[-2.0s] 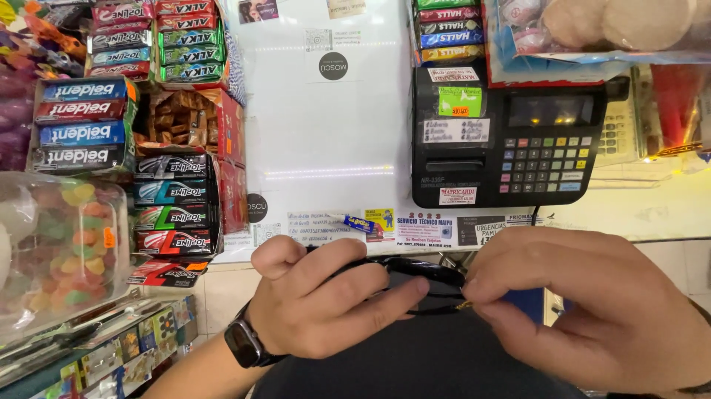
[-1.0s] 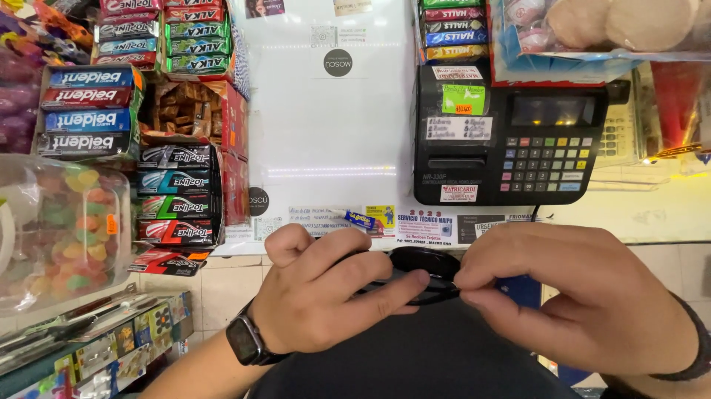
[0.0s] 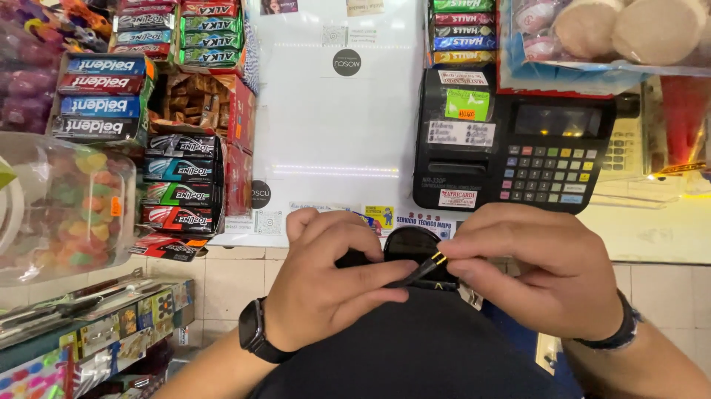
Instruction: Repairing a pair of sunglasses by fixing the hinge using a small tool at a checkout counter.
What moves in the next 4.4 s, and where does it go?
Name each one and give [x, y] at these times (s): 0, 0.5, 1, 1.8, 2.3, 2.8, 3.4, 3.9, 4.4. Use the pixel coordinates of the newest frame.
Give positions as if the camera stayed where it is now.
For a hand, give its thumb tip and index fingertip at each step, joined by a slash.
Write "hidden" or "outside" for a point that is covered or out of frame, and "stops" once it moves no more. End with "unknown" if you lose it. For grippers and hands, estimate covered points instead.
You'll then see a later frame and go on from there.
black sunglasses with gold tips: [389, 264] [418, 284] [396, 275] [276, 244] [262, 264] [222, 286] [218, 358] [272, 389] outside
left hand: [401, 292]/[412, 269] [401, 258]/[429, 258] [384, 235]/[415, 254] [270, 220]/[287, 235] [255, 242]/[269, 273] [216, 248]/[244, 266] [192, 314]/[232, 344] [267, 341]/[296, 359] [316, 351]/[331, 378]
right hand: [455, 266]/[445, 251] [458, 241]/[453, 230] [427, 226]/[421, 220] [310, 312]/[306, 306] [275, 335]/[278, 329] [265, 342]/[272, 329] [292, 344]/[292, 317] [336, 348]/[334, 331] [387, 342]/[391, 345]

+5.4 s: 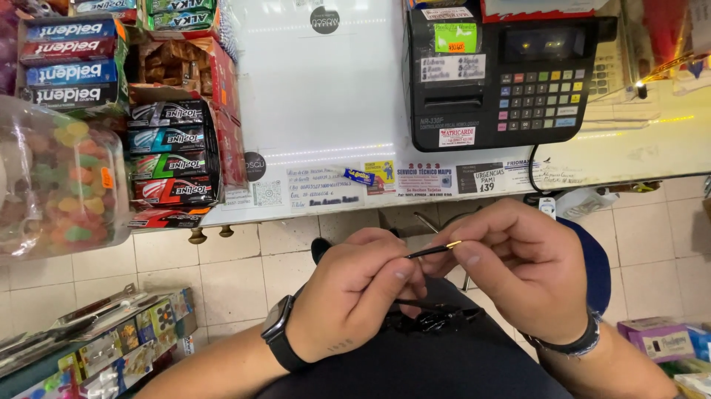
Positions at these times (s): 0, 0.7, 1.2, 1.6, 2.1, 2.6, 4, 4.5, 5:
black sunglasses with gold tips: [424, 310] [420, 308] [415, 308] [413, 310] [416, 320] [418, 323] [395, 312] [371, 296] [334, 297]
left hand: [406, 259]/[416, 291] [403, 256]/[414, 289] [396, 256]/[407, 288] [394, 259]/[407, 289] [396, 266]/[408, 300] [399, 270]/[411, 303] [373, 270]/[389, 280] [366, 333]/[371, 289] [345, 354]/[381, 333]
right hand: [458, 248]/[458, 245] [460, 241]/[454, 239] [456, 240]/[450, 239] [458, 243]/[446, 238] [457, 250]/[450, 246] [462, 253]/[449, 245] [455, 259]/[440, 243] [442, 236]/[428, 229] [476, 329]/[429, 279]

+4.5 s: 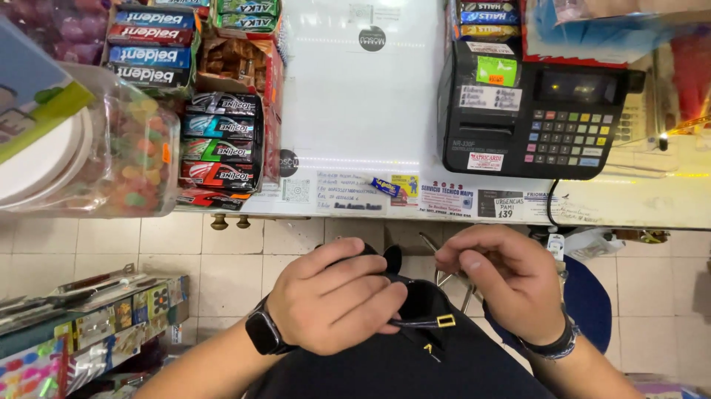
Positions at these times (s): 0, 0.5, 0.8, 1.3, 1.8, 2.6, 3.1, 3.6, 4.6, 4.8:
black sunglasses with gold tips: [402, 297] [373, 292] [372, 287] [386, 288] [392, 288] [390, 293] [392, 296] [360, 286] [344, 240] [345, 215]
left hand: [396, 331]/[401, 292] [381, 345]/[414, 331] [385, 340]/[419, 323] [401, 341]/[432, 327] [405, 342]/[440, 326] [403, 347]/[438, 332] [402, 351]/[438, 334] [369, 303]/[383, 304] [343, 241]/[360, 245] [345, 211]/[361, 209]
right hand: [469, 252]/[454, 245] [508, 338]/[458, 289] [480, 379]/[461, 311] [474, 373]/[469, 334] [471, 365]/[477, 341] [468, 369]/[470, 346] [466, 378]/[466, 348] [460, 250]/[454, 245] [436, 307]/[435, 302] [437, 302]/[443, 300]

